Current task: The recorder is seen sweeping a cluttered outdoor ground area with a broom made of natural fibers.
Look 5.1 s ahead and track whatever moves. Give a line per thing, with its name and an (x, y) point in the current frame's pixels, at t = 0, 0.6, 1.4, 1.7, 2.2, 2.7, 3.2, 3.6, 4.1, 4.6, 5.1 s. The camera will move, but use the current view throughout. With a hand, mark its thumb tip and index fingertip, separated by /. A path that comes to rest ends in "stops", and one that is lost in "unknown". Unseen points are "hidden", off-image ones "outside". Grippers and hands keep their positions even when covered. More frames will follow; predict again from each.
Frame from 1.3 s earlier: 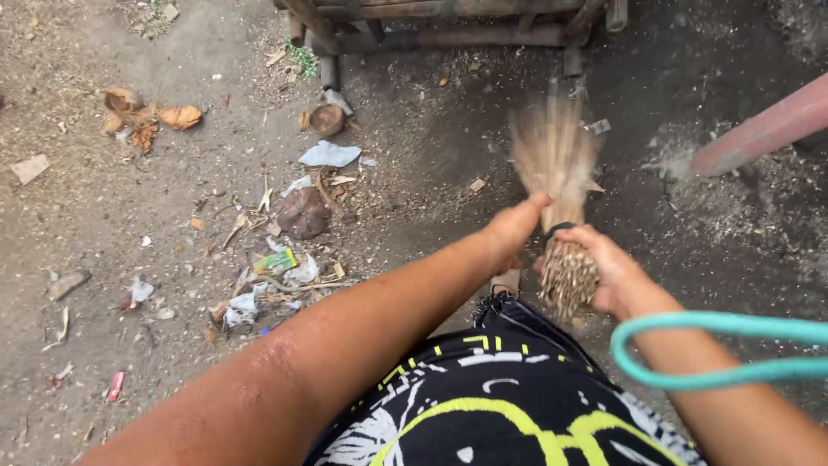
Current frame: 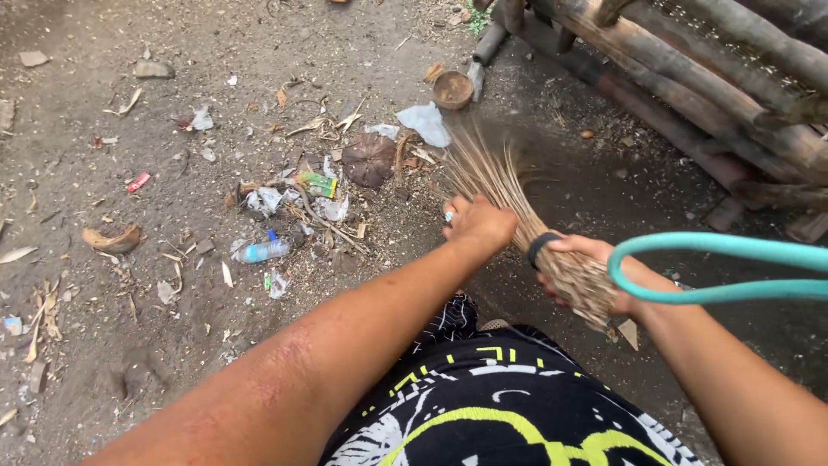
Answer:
stick broom: (528, 233) (620, 181) (481, 114) (471, 134) (465, 100) (400, 121) (399, 163) (425, 211) (440, 173) (506, 188) (586, 154)
plastic bottle with blue label: (263, 250) (263, 250) (263, 250) (263, 250) (263, 250) (263, 250) (263, 250) (255, 246) (236, 233) stops
dark brown coconut husk: (370, 160) (370, 160) (370, 160) (373, 161) (378, 161) (362, 57) stops
coconut shell half: (452, 91) (452, 91) (400, 79) (348, 41) (296, 58) stops
pale blue plastic bag: (424, 123) (424, 123) (364, 95) (364, 72) (378, 32) stops
green and yellow wrapper: (317, 184) (317, 184) (317, 184) (317, 184) (317, 184) (299, 154) (301, 129) stops
crumpled bluish-white plastic: (265, 201) (265, 201) (265, 201) (265, 201) (265, 201) (265, 201) (265, 201) (263, 168) (252, 162) stops
clear plastic wrapper: (333, 207) (333, 207) (333, 207) (333, 207) (333, 207) (339, 172) (345, 166) (345, 166) (320, 198) (300, 195) (300, 195)
left hand: (509, 211)/(479, 203) (519, 178)/(470, 141) (463, 127)/(399, 118) (437, 154)/(375, 164) (441, 179)/(377, 193) (403, 206)/(350, 225) (406, 260)/(346, 268) (398, 257)/(344, 264) (432, 244)/(377, 255) (457, 253)/(399, 270) (525, 236)/(458, 247)
right hand: (554, 244)/(539, 265) (620, 171)/(613, 191) (494, 122)/(484, 123) (521, 146)/(504, 169) (481, 86)/(479, 100) (432, 121)/(432, 144) (416, 151)/(420, 168) (456, 198)/(461, 218) (462, 186)/(475, 196) (508, 153)/(516, 182) (608, 110)/(611, 143)

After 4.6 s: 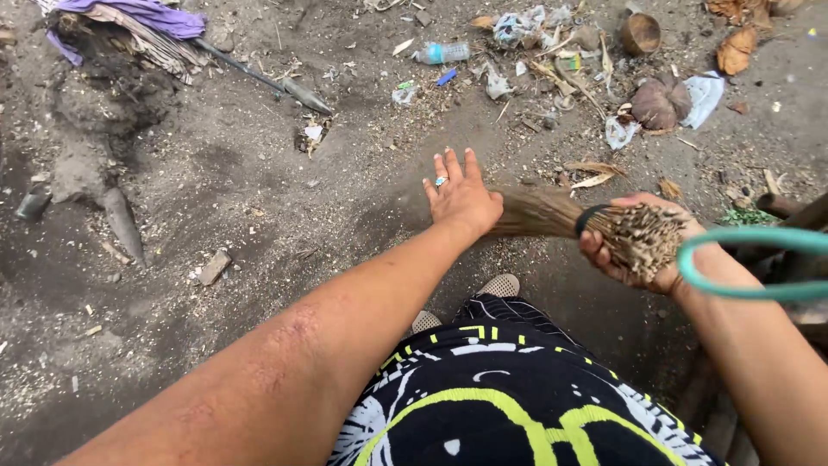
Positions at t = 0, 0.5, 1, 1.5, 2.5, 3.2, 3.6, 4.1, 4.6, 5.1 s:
stick broom: (576, 219) (634, 285) (567, 231) (449, 146) (420, 32) (220, 118) (208, 78) (259, 23) outside outside
plastic bottle with blue label: (442, 53) (442, 53) (442, 53) (442, 53) (442, 53) (442, 53) (442, 53) (442, 53) outside outside
left hand: (495, 198)/(465, 151) (530, 255)/(502, 196) (492, 239)/(461, 190) (378, 150)/(343, 138) (355, 55)/(326, 55) (192, 83)/(174, 91) (200, 61)/(186, 66) (243, 28)/(230, 25) outside outside
right hand: (614, 207)/(584, 228) (692, 288)/(654, 307) (560, 260)/(561, 240) (475, 131)/(461, 149) (416, 55)/(425, 42) (223, 125)/(234, 134) (212, 89)/(212, 98) (263, 39)/(257, 50) outside outside

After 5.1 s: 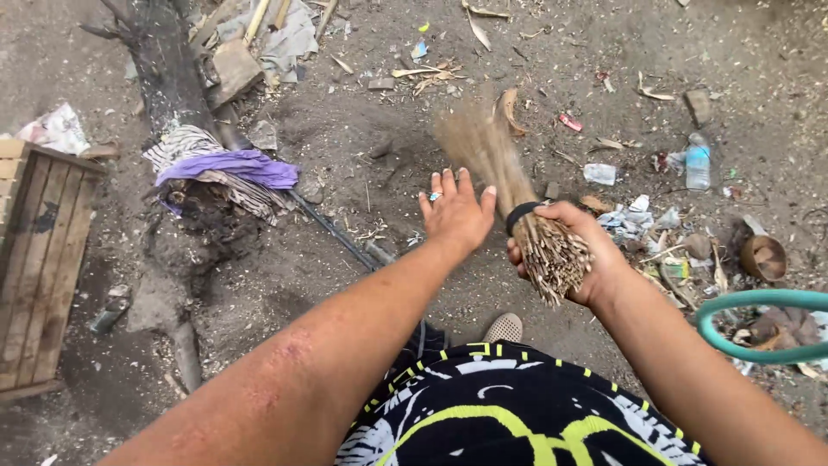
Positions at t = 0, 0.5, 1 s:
stick broom: (517, 205) (581, 152) (451, 72)
left hand: (489, 190)/(459, 169) (520, 143)/(488, 138) (478, 75)/(482, 106)
right hand: (545, 211)/(519, 223) (570, 166)/(563, 174) (462, 81)/(448, 91)

